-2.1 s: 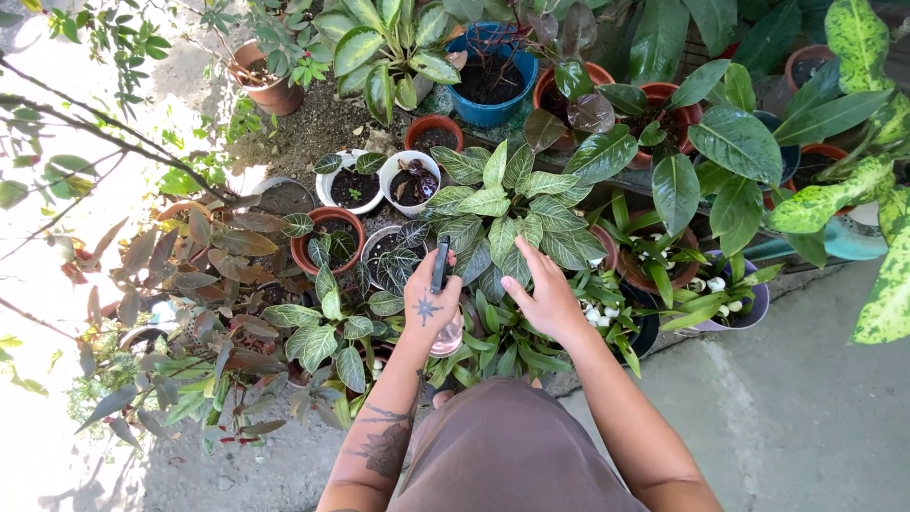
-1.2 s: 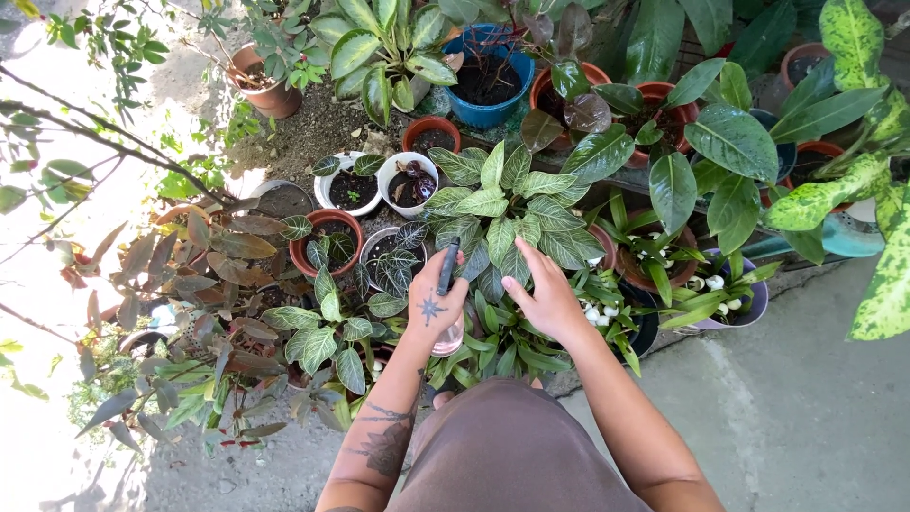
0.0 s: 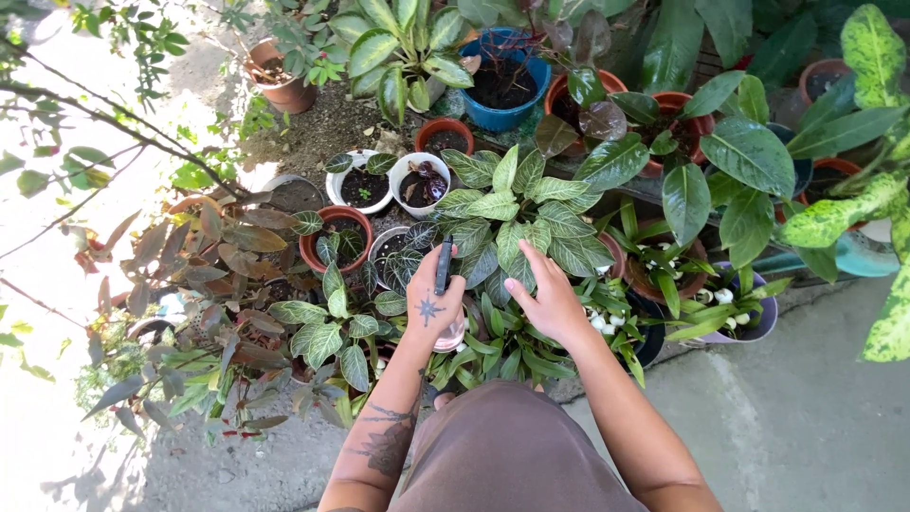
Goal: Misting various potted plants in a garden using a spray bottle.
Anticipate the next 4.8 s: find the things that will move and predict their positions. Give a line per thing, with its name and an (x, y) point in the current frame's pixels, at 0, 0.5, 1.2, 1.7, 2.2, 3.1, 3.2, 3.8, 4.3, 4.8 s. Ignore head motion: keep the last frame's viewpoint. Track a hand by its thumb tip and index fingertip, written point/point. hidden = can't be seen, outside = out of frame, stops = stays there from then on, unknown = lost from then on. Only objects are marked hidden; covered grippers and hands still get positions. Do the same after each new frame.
clear pink spray bottle with black trigger head: (445, 292) (417, 296) (409, 293) (409, 291) (407, 291) (408, 289) (407, 288) (405, 286) (407, 286) (429, 283)
left hand: (456, 281)/(455, 250) (427, 283)/(418, 255) (419, 278)/(413, 253) (416, 273)/(409, 247) (415, 273)/(408, 245) (415, 271)/(411, 247) (415, 270)/(411, 246) (411, 268)/(406, 241) (416, 268)/(413, 247) (440, 266)/(440, 241)
right hand: (507, 284)/(520, 243) (482, 280)/(491, 238) (474, 279)/(482, 238) (479, 280)/(487, 240) (479, 280)/(489, 241) (482, 282)/(491, 242) (482, 282)/(492, 242) (481, 282)/(490, 241) (481, 281)/(492, 242) (499, 278)/(512, 237)

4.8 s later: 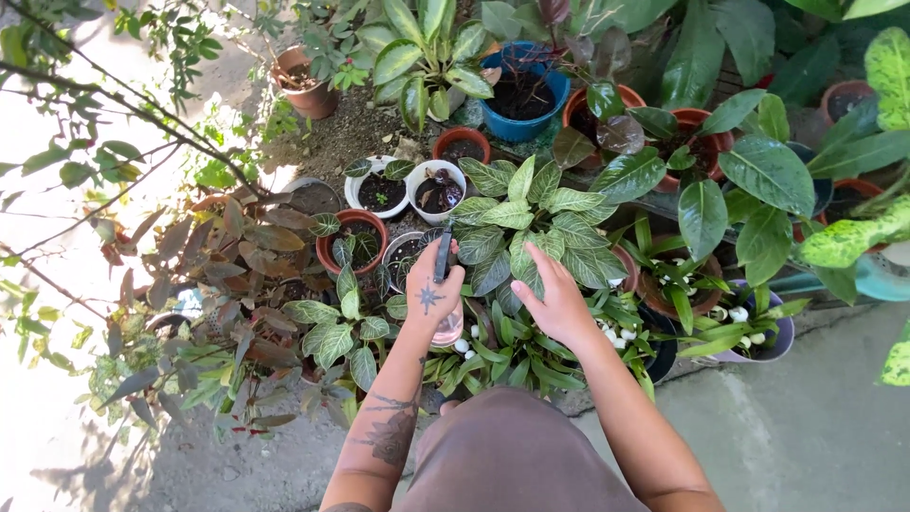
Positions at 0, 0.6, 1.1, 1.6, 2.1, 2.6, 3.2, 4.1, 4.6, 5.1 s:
clear pink spray bottle with black trigger head: (444, 286) (506, 286) (542, 286) (561, 298) (557, 295) (557, 296) (559, 296) (566, 287) (552, 291) (571, 293)
left hand: (455, 270)/(455, 245) (530, 269)/(513, 245) (575, 306)/(548, 236) (496, 273)/(479, 234) (495, 271)/(481, 235) (496, 270)/(482, 234) (496, 269)/(483, 234) (495, 265)/(480, 228) (492, 265)/(478, 229) (504, 263)/(492, 228)
right hand: (513, 283)/(527, 244) (505, 318)/(529, 253) (516, 291)/(548, 239) (545, 268)/(552, 263) (539, 269)/(550, 253) (542, 268)/(550, 256) (544, 272)/(548, 263) (548, 264)/(558, 258) (535, 266)/(543, 254) (557, 267)/(563, 258)

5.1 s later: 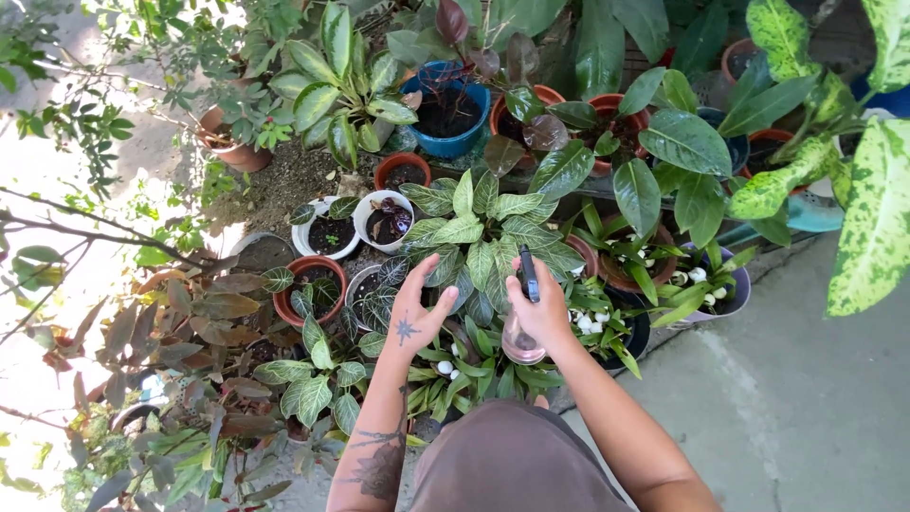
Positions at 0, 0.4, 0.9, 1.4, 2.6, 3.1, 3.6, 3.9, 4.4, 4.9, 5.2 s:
clear pink spray bottle with black trigger head: (528, 303) (572, 306) (626, 334) (627, 346) (619, 337) (648, 323) (676, 307) (652, 312) (620, 323) (611, 303) (615, 296)
left hand: (455, 289)/(436, 257) (499, 286)/(485, 249) (562, 290)/(556, 253) (580, 300)/(574, 262) (574, 304)/(565, 267) (634, 343)/(631, 279) (668, 329)/(677, 262) (664, 326)/(661, 269) (645, 311)/(641, 286) (625, 289)/(627, 272) (629, 280)/(628, 267)
right hand: (508, 280)/(513, 270) (560, 280)/(570, 268) (619, 301)/(635, 292) (619, 316)/(625, 313) (613, 306)/(620, 304) (633, 295)/(654, 279) (658, 293)/(687, 260) (632, 335)/(677, 276) (667, 335)/(695, 290) (700, 287)/(713, 247) (707, 273)/(716, 237)

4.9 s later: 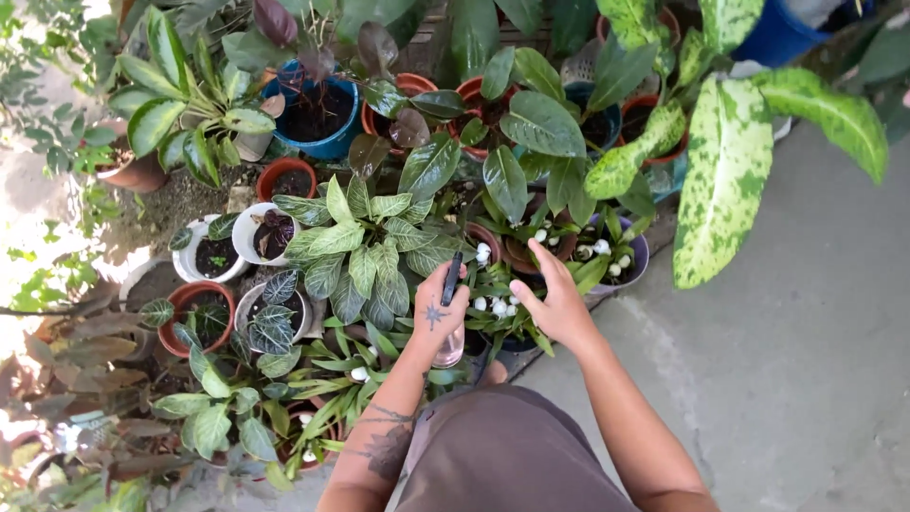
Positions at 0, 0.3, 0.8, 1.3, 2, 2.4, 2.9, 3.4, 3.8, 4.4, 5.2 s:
clear pink spray bottle with black trigger head: (449, 306) (455, 297) (462, 287) (457, 284) (463, 283) (457, 281) (457, 281) (477, 259) (482, 224) (488, 134) (491, 126)
left hand: (462, 289)/(464, 271) (467, 279)/(467, 266) (472, 267)/(474, 254) (468, 265)/(472, 254) (477, 264)/(482, 252) (467, 260)/(469, 250) (471, 260)/(473, 244) (494, 228)/(484, 214) (502, 204)/(484, 182) (430, 164)/(372, 107) (393, 167)/(342, 122)
right hand: (513, 285)/(529, 240) (521, 269)/(536, 228) (531, 262)/(546, 223) (523, 256)/(538, 216) (527, 251)/(542, 212) (522, 252)/(536, 212) (517, 254)/(532, 213) (484, 285)/(494, 219) (468, 255)/(488, 185) (471, 116)/(471, 90) (477, 110)/(474, 79)

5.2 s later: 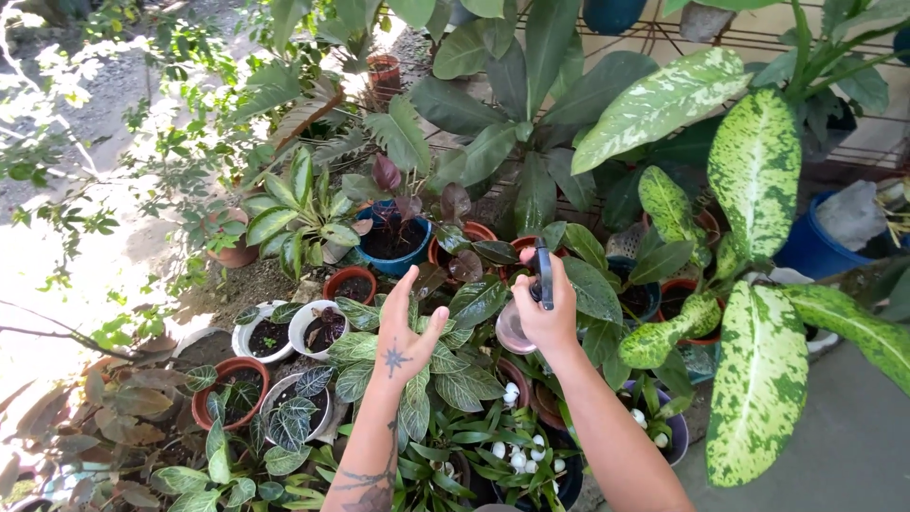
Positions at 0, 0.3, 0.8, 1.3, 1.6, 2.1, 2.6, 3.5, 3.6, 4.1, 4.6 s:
clear pink spray bottle with black trigger head: (533, 293) (578, 307) (701, 357) (711, 377) (679, 369) (763, 382) (751, 370) (678, 360) (664, 355) (595, 342) (553, 337)
left hand: (446, 309)/(416, 267) (467, 313)/(442, 269) (550, 331)/(539, 279) (592, 341)/(585, 288) (587, 333)/(577, 280) (604, 329)/(595, 275) (596, 325)/(587, 273) (578, 329)/(566, 278) (566, 327)/(553, 276) (517, 323)/(499, 276) (559, 371)/(550, 284)
right hand: (523, 279)/(525, 256) (573, 290)/(581, 265) (699, 338)/(724, 319) (702, 357)/(718, 335) (669, 348)/(678, 329) (768, 356)/(796, 342) (745, 344)/(772, 324) (674, 342)/(689, 319) (658, 334)/(667, 316) (584, 324)/(596, 298) (530, 331)/(554, 289)

